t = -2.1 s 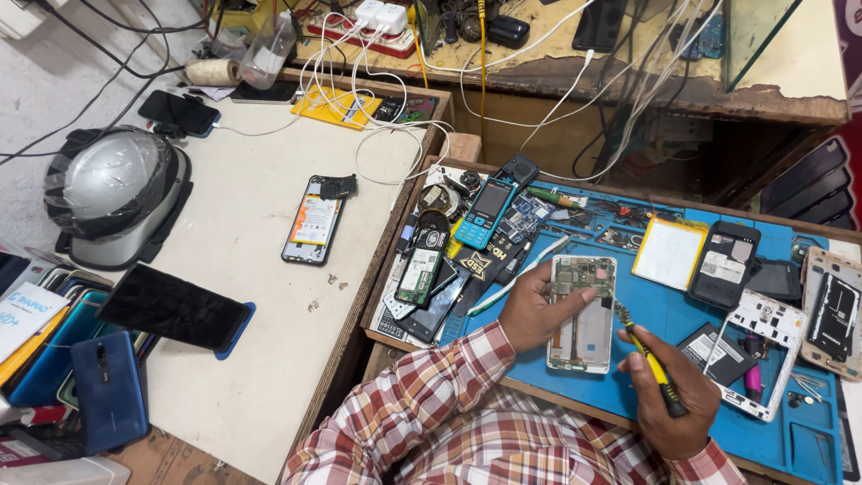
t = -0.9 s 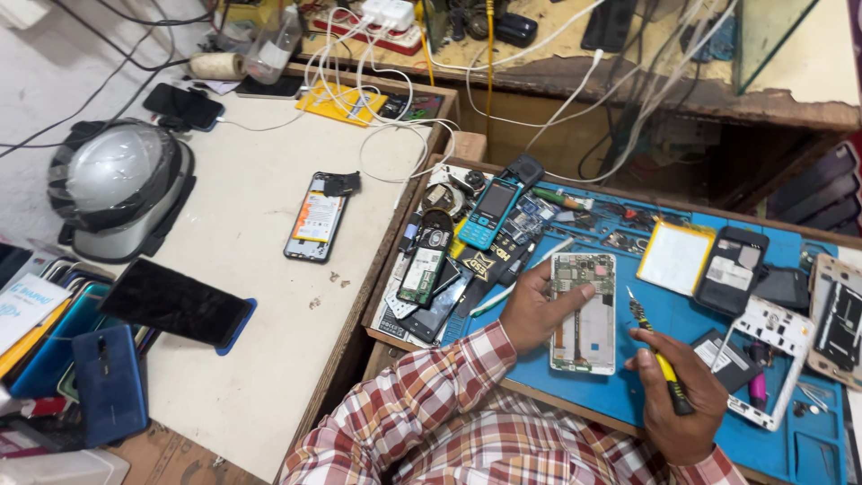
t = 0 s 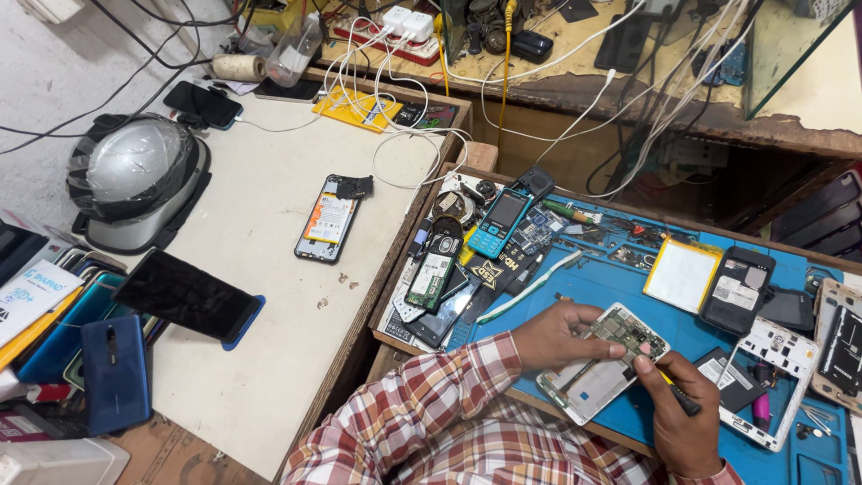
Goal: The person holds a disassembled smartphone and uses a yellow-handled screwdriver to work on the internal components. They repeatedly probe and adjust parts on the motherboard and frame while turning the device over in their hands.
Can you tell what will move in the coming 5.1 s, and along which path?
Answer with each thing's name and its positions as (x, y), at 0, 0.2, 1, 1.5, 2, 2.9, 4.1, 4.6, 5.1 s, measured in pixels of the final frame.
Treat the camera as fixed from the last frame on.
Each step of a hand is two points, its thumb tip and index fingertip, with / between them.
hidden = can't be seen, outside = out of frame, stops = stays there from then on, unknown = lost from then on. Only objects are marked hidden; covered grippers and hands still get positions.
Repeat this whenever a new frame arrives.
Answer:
disassembled white smartphone with exposed green motherboard: (602, 364) (605, 361) (592, 327) (595, 331) (598, 332) (599, 330) (588, 321) (587, 317) (594, 320)
yellow and black screwdriver: (672, 385) (672, 383) (658, 374) (651, 378) (659, 373) (668, 380) (663, 375) stops
left hand: (618, 352)/(627, 343) (616, 344)/(629, 335) (602, 314)/(607, 304) (604, 317)/(608, 308) (605, 321)/(610, 310) (605, 318)/(611, 306) (601, 306)/(607, 294) (596, 299)/(604, 286) (600, 306)/(606, 293)
right hand: (643, 365)/(637, 360) (644, 357)/(635, 367) (645, 368)/(647, 342) (634, 371)/(636, 345) (643, 369)/(648, 339) (652, 372)/(655, 343) (648, 369)/(652, 341) stops

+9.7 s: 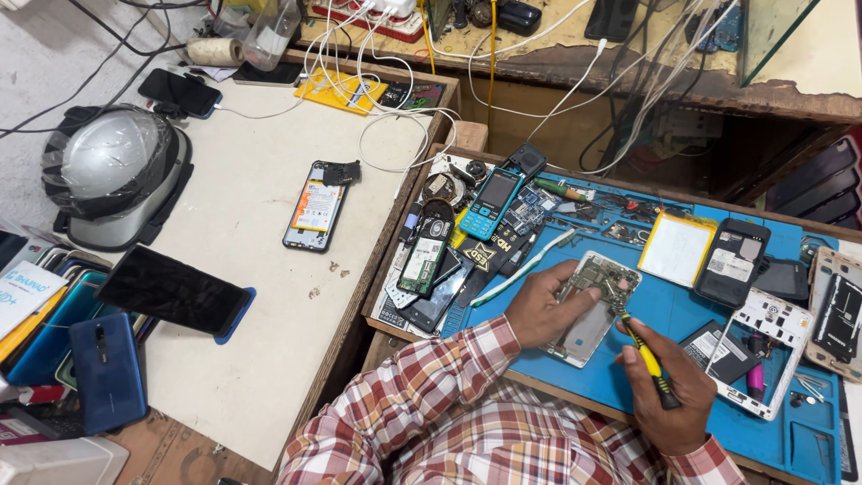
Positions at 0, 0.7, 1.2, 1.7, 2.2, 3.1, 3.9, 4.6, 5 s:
disassembled white smartphone with exposed green motherboard: (590, 309) (580, 304) (591, 313) (598, 318) (599, 320) (605, 323) (604, 319) (594, 311) (596, 284)
yellow and black screwdriver: (646, 356) (643, 361) (651, 358) (656, 362) (655, 361) (656, 361) (662, 360) (675, 354) (670, 355)
left hand: (596, 296)/(602, 281) (576, 271)/(592, 276) (589, 285)/(600, 286) (595, 293)/(605, 289) (600, 298)/(610, 291) (604, 303)/(615, 296) (605, 299)/(617, 286) (585, 283)/(604, 279) (572, 262)/(590, 257)
right hand: (629, 350)/(636, 321) (624, 357)/(628, 327) (634, 352)/(642, 322) (638, 353)/(643, 324) (637, 354)/(642, 324) (638, 354)/(644, 324) (644, 352)/(648, 323) (662, 349)/(665, 320) (654, 348)/(658, 320)

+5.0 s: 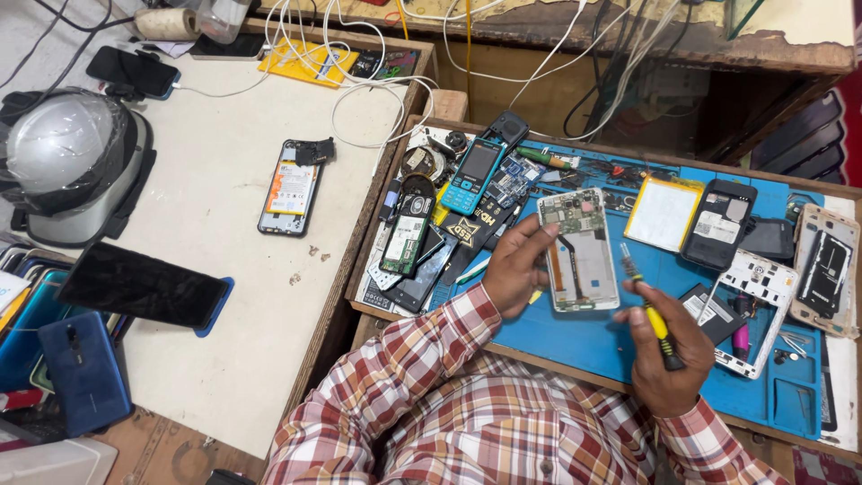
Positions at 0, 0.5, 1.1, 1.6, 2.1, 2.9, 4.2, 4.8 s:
disassembled white smartphone with exposed green motherboard: (578, 251) (592, 260) (609, 281) (598, 228) (599, 220) (590, 213) (615, 244) (620, 260)
yellow and black screwdriver: (653, 318) (643, 322) (694, 322) (706, 296) (631, 332) (648, 323) (633, 330) (633, 331)
left hand: (553, 229)/(572, 223) (562, 237)/(582, 224) (565, 248)/(581, 251) (557, 237)/(564, 226) (560, 241)/(560, 228) (549, 226)/(555, 215) (571, 254)/(578, 236) (578, 268)/(588, 246)
right hand: (637, 311)/(640, 283) (618, 307)/(610, 302) (675, 290)/(651, 297) (712, 304)/(694, 290) (616, 323)/(617, 297) (633, 315)/(637, 288) (614, 321)/(619, 293) (614, 324)/(619, 295)

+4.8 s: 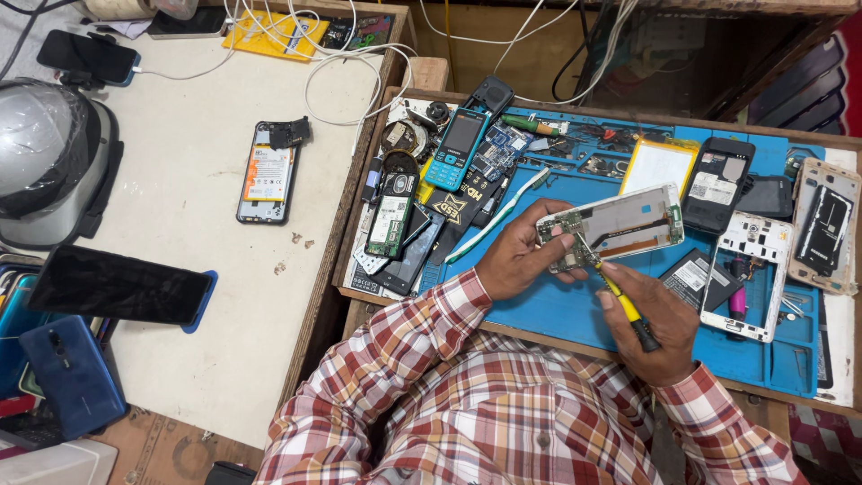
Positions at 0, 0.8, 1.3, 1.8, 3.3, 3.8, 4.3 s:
disassembled white smartphone with exposed green motherboard: (610, 229) (607, 237) (608, 241) (612, 243) (597, 271) (603, 265) (557, 239)
yellow and black screwdriver: (625, 303) (630, 302) (633, 305) (639, 310) (601, 246) (648, 258) (639, 291)
left hand: (567, 240)/(577, 216) (569, 244)/(580, 209) (572, 253)/(587, 220) (577, 258)/(593, 222) (574, 275)/(578, 190) (574, 266)/(578, 193) (546, 211)/(528, 165)
right hand: (606, 297)/(610, 267) (613, 297)/(612, 269) (615, 297)/(615, 270) (621, 297)/(620, 274) (586, 273)/(589, 247) (614, 256)/(624, 225) (604, 281)/(607, 270)

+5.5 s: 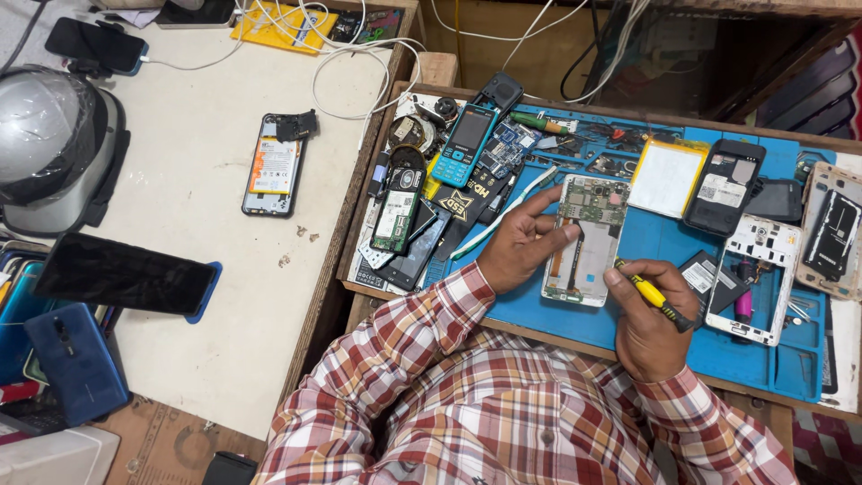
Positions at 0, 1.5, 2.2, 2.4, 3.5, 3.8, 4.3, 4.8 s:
disassembled white smartphone with exposed green motherboard: (586, 241) (589, 243) (584, 247) (571, 252) (583, 226) (586, 228) (585, 227) (583, 244)
yellow and black screwdriver: (649, 292) (649, 294) (638, 297) (634, 297) (623, 242) (632, 247) (626, 243) (634, 232)
left hand: (571, 231)/(578, 184) (562, 220)/(568, 189) (571, 235)/(569, 206) (582, 256)/(581, 223) (579, 263)/(579, 194) (580, 265)/(585, 198) (578, 263)/(581, 196) (578, 262)/(586, 202)
right hand: (613, 277)/(625, 270) (611, 280)/(624, 274) (606, 281)/(615, 274) (603, 283)/(609, 275) (578, 241)/(616, 212) (584, 245)/(622, 215) (587, 249)/(617, 209) (582, 234)/(623, 202)

